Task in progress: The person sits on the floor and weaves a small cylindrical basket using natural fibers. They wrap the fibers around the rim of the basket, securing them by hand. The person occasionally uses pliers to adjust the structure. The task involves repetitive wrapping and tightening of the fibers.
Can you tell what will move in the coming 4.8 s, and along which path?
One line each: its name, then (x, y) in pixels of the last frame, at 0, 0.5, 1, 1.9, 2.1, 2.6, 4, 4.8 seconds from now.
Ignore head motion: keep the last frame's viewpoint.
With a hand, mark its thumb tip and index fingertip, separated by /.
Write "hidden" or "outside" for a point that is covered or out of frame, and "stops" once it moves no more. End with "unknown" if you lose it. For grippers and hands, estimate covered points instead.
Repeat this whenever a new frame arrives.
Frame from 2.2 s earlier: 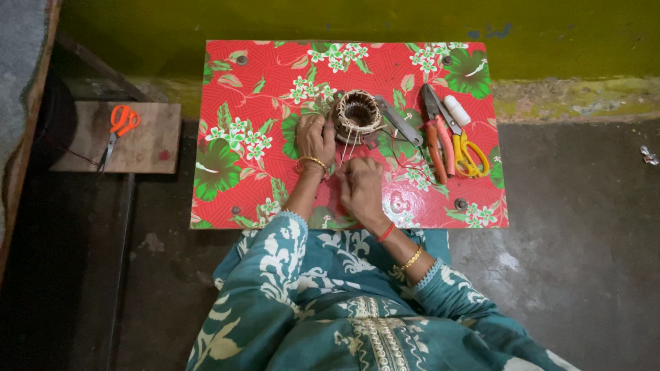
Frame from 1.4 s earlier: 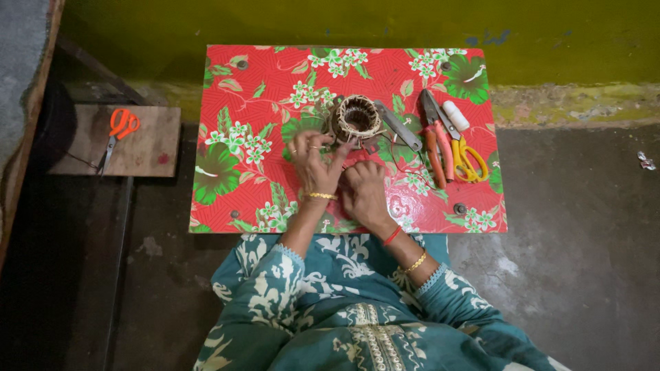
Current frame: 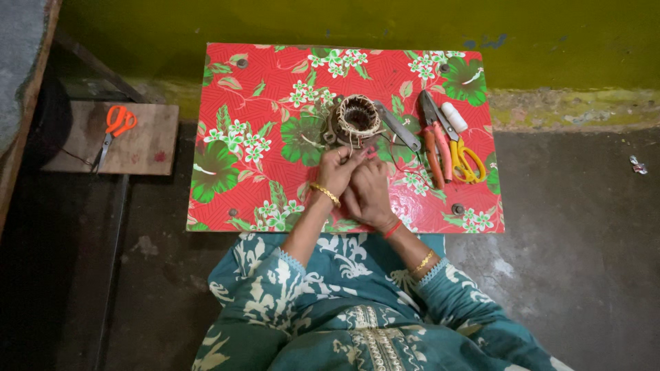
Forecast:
thin white fiber strand: (351, 148) (338, 147) (353, 140) (353, 140) (353, 140) (355, 140) (354, 141) (362, 134)
left hand: (363, 151)/(362, 159) (331, 155)/(331, 163) (365, 141)/(351, 138) (358, 142)/(347, 138) (352, 143)/(348, 138) (355, 143)/(348, 138) (364, 149)/(355, 137) (362, 135)/(350, 136)
right hand: (343, 188)/(348, 177) (361, 150)/(373, 143) (365, 149)/(372, 144) (364, 148)/(370, 140) stops

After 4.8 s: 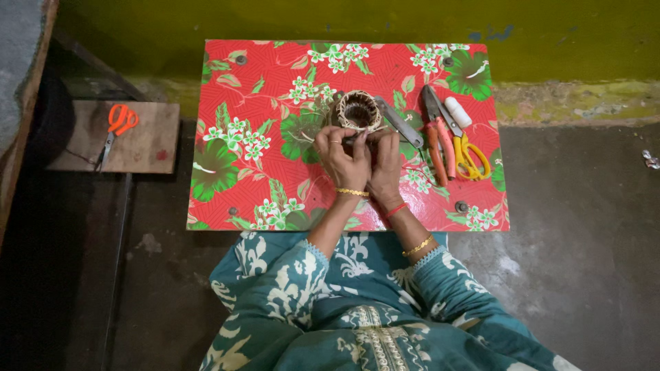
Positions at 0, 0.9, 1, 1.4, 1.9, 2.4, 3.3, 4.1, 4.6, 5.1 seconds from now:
left hand: (363, 134)/(351, 135) (357, 131)/(352, 133) (359, 129)/(353, 133) (361, 128)/(351, 132) (363, 136)/(349, 135) (359, 131)/(351, 133) (361, 129)/(349, 134) (334, 114)/(325, 102) (333, 115)/(326, 113) (333, 116)/(326, 117)
right hand: (363, 144)/(370, 137) (363, 143)/(371, 136) (362, 143)/(372, 136) (363, 144)/(371, 137) (365, 144)/(372, 136) (365, 144)/(372, 136) (364, 144)/(371, 136) (367, 119)/(373, 105) (364, 125)/(362, 112) (364, 121)/(364, 109)

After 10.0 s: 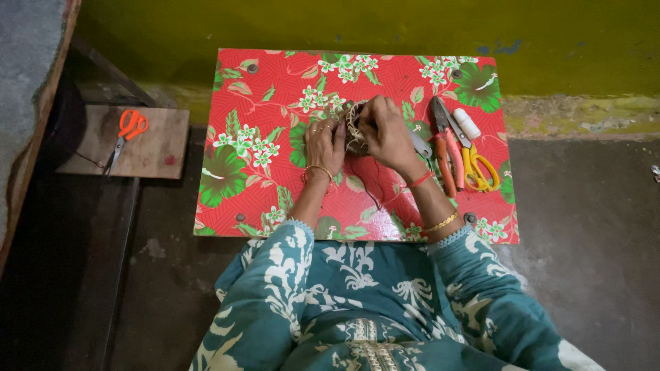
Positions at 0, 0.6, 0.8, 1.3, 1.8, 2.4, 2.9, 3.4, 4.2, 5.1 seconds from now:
left hand: (344, 125)/(337, 123) (343, 126)/(337, 125) (343, 125)/(338, 126) (343, 127)/(337, 127) (343, 122)/(329, 109) (360, 143)/(351, 142) (349, 143)/(345, 139) (362, 137)/(354, 137) (363, 131)/(358, 130) (360, 136)/(352, 133)
right hand: (365, 125)/(369, 115) (367, 129)/(365, 120) (366, 129)/(365, 123) (365, 128)/(366, 119) (384, 128)/(392, 118) (389, 133)/(397, 119) (389, 133)/(394, 123) stops

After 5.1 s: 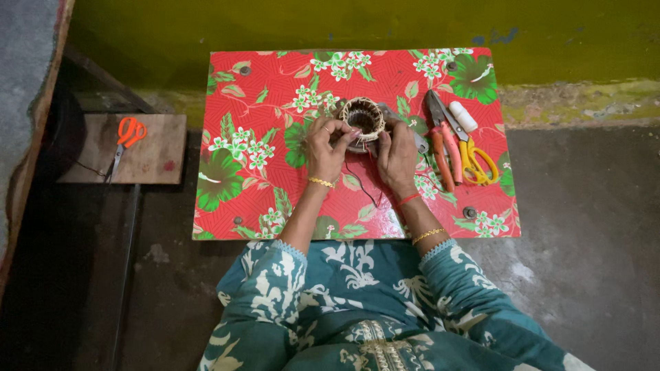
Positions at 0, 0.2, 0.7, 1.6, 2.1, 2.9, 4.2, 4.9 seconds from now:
thin white fiber strand: (353, 132) (350, 129) (328, 128) (361, 105) (369, 82) (355, 115) (342, 130) (341, 135)
left hand: (355, 133)/(347, 130) (355, 130)/(345, 134) (302, 117)/(311, 115) (352, 110)/(363, 99) (330, 116)/(328, 112) (352, 134)/(341, 138) (334, 123)/(332, 133) (332, 129)/(331, 145)
right hand: (383, 131)/(387, 122) (382, 130)/(386, 121) (383, 129)/(386, 121) (357, 113)/(357, 108) (389, 37)/(382, 41) (392, 108)/(395, 101) (390, 106)/(393, 113) (389, 106)/(393, 114)

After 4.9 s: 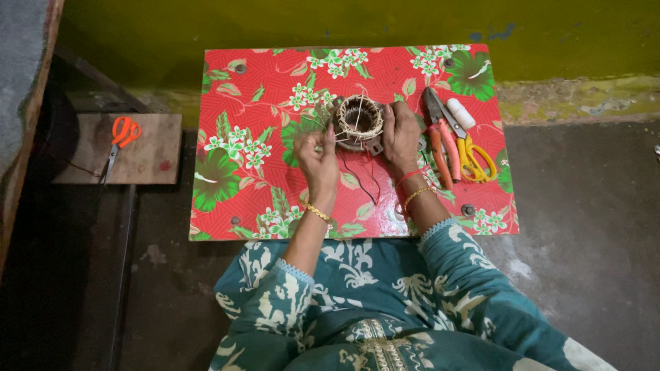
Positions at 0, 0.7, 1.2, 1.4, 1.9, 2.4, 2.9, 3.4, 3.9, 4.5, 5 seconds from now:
thin white fiber strand: (341, 136) (305, 122) (315, 119) (313, 128) (313, 128) (301, 132) (294, 132) (292, 135) (291, 136) (305, 139) (350, 116)
left hand: (330, 129)/(329, 145) (248, 105)/(251, 116) (319, 125)/(301, 117) (338, 129)/(325, 116) (326, 133)/(317, 135) (328, 135)/(326, 137) stops
right hand: (387, 107)/(391, 115) (387, 109)/(389, 117) (388, 107)/(391, 118) (389, 108)/(390, 119) (401, 99)/(402, 100) (356, 127)/(360, 108) (353, 127)/(360, 113) (359, 113)/(366, 101) (356, 113)/(365, 103) (354, 110)/(359, 103) (431, 57)/(435, 46)

